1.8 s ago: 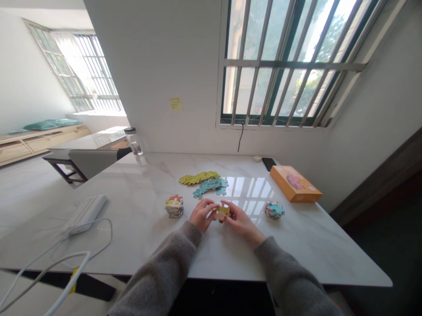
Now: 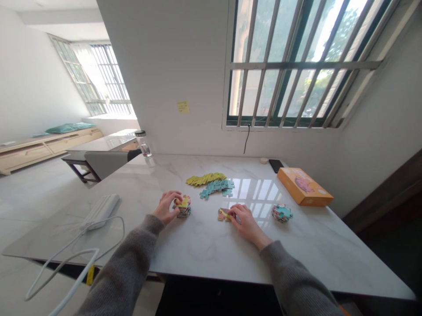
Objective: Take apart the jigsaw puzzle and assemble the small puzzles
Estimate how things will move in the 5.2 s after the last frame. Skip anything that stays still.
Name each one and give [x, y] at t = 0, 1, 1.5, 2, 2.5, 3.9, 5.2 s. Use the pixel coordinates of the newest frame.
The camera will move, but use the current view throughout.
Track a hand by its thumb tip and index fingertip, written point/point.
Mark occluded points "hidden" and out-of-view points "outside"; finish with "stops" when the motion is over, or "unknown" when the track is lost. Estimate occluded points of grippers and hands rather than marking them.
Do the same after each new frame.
maroon and yellow puzzle piece: [224, 214] [227, 218] [228, 216] [226, 214] [204, 208] [182, 201] [182, 201]
left hand: [176, 207]/[181, 202] [220, 225]/[227, 218] [223, 222]/[226, 214] [223, 222]/[225, 213] [198, 215]/[203, 208] [220, 224]/[226, 213] [224, 222]/[227, 210]
right hand: [233, 217]/[229, 216] [229, 220]/[228, 206] [231, 215]/[229, 208] [231, 213]/[234, 214] [233, 215]/[230, 214] [232, 221]/[230, 217] [230, 213]/[233, 213]

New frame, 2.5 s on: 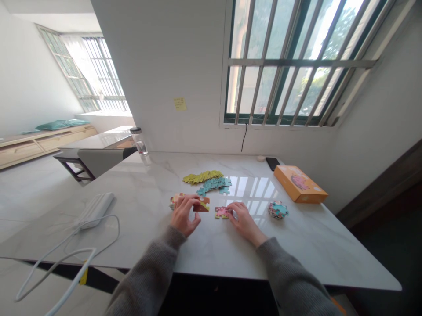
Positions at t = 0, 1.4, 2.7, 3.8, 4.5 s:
maroon and yellow puzzle piece: [201, 205] [179, 199] [179, 199] hidden hidden
pink patterned puzzle piece: [222, 212] [223, 214] [224, 212] [178, 195] [179, 199]
left hand: [194, 213]/[199, 206] [217, 221]/[223, 210] [221, 219]/[224, 208] [172, 202]/[177, 197] [174, 203]/[179, 199]

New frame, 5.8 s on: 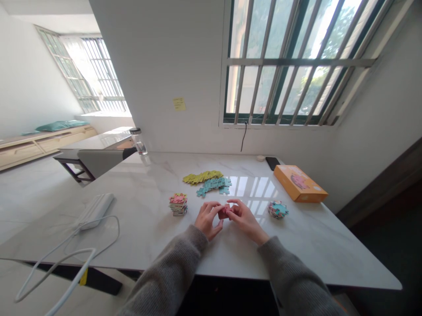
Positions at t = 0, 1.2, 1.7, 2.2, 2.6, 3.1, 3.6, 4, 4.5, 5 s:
brown and pink puzzle piece: [224, 212] [179, 198] stops
left hand: [220, 221]/[225, 208] [197, 211]/[204, 203] [221, 191]/[217, 179] [221, 193]/[219, 187] [215, 194]/[218, 187] [221, 208]/[224, 199] [223, 211]/[225, 199] [225, 214]/[225, 202] [226, 217]/[225, 202] [227, 214]/[223, 203]
right hand: [228, 210]/[228, 202] [231, 210]/[229, 199] [240, 204]/[237, 197] [235, 206]/[232, 199] [235, 206]/[231, 199] [233, 208]/[230, 200] [230, 210]/[230, 207] [234, 207]/[231, 201] [233, 208]/[231, 203] [235, 205]/[234, 199]

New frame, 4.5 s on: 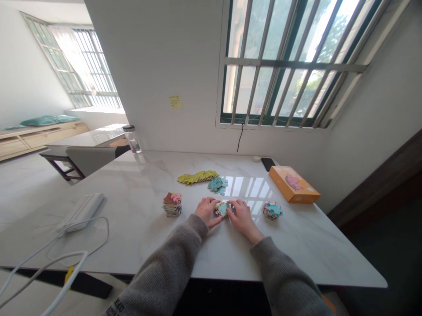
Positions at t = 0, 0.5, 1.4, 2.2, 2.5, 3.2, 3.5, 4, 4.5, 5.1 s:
mint green puzzle piece: [222, 209] [223, 206] [227, 206] [214, 209] [175, 193] [172, 198] stops
left hand: [221, 218]/[220, 202] [222, 214]/[219, 204] [225, 218]/[224, 208] [206, 217]/[210, 215] [171, 201]/[170, 199] [166, 200]/[167, 197] [199, 211]/[204, 211] [219, 217]/[223, 210] [216, 214]/[222, 212] [221, 222]/[226, 212]
right hand: [228, 209]/[227, 203] [231, 206]/[229, 199] [232, 204]/[233, 192] [235, 202]/[234, 192] [233, 204]/[233, 193] [232, 209]/[227, 202] [231, 218]/[223, 210] [231, 217]/[223, 205] [228, 210]/[225, 198] [228, 209]/[227, 198]

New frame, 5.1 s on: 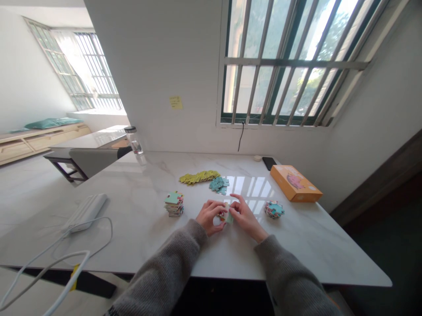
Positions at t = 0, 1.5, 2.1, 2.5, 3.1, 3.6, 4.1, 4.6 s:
teal and white patterned puzzle piece: [227, 213] [175, 198] stops
teal and orange puzzle piece: hidden [221, 211] [221, 211] [221, 212] [224, 205] [277, 205] stops
left hand: [223, 222]/[227, 212] [165, 203]/[168, 200] [202, 215]/[207, 214] [219, 218]/[221, 210] [216, 216]/[220, 203] [221, 217]/[223, 206] [218, 215]/[221, 208] [222, 216]/[220, 208]
right hand: [229, 208]/[229, 198] [229, 208]/[225, 207] [231, 215]/[224, 212] [229, 214]/[225, 212] [231, 214]/[227, 205] [277, 210]/[281, 207] [270, 211]/[269, 207] [226, 207]/[225, 197]

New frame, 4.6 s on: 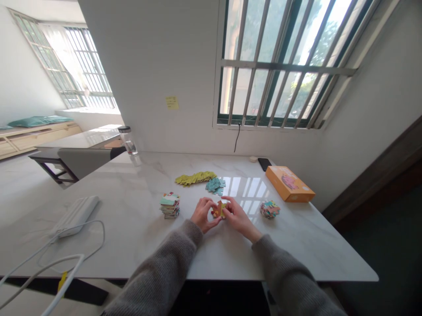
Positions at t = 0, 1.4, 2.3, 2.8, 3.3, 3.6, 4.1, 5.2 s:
lime and orange puzzle piece: [220, 210] [271, 207] [271, 206] hidden hidden hidden hidden hidden
orange and pink puzzle piece: hidden [222, 209] [223, 211] [264, 205] [269, 207] [271, 206] hidden hidden
magenta and yellow puzzle piece: hidden hidden hidden [221, 210] [221, 210] [223, 211] [251, 204] [271, 206]
right hand: [223, 208]/[221, 198] [274, 212]/[275, 207] [227, 217]/[223, 208] [264, 210]/[265, 205] [266, 209]/[265, 205] [231, 220]/[226, 211] [255, 211]/[255, 204] [228, 217]/[224, 208]

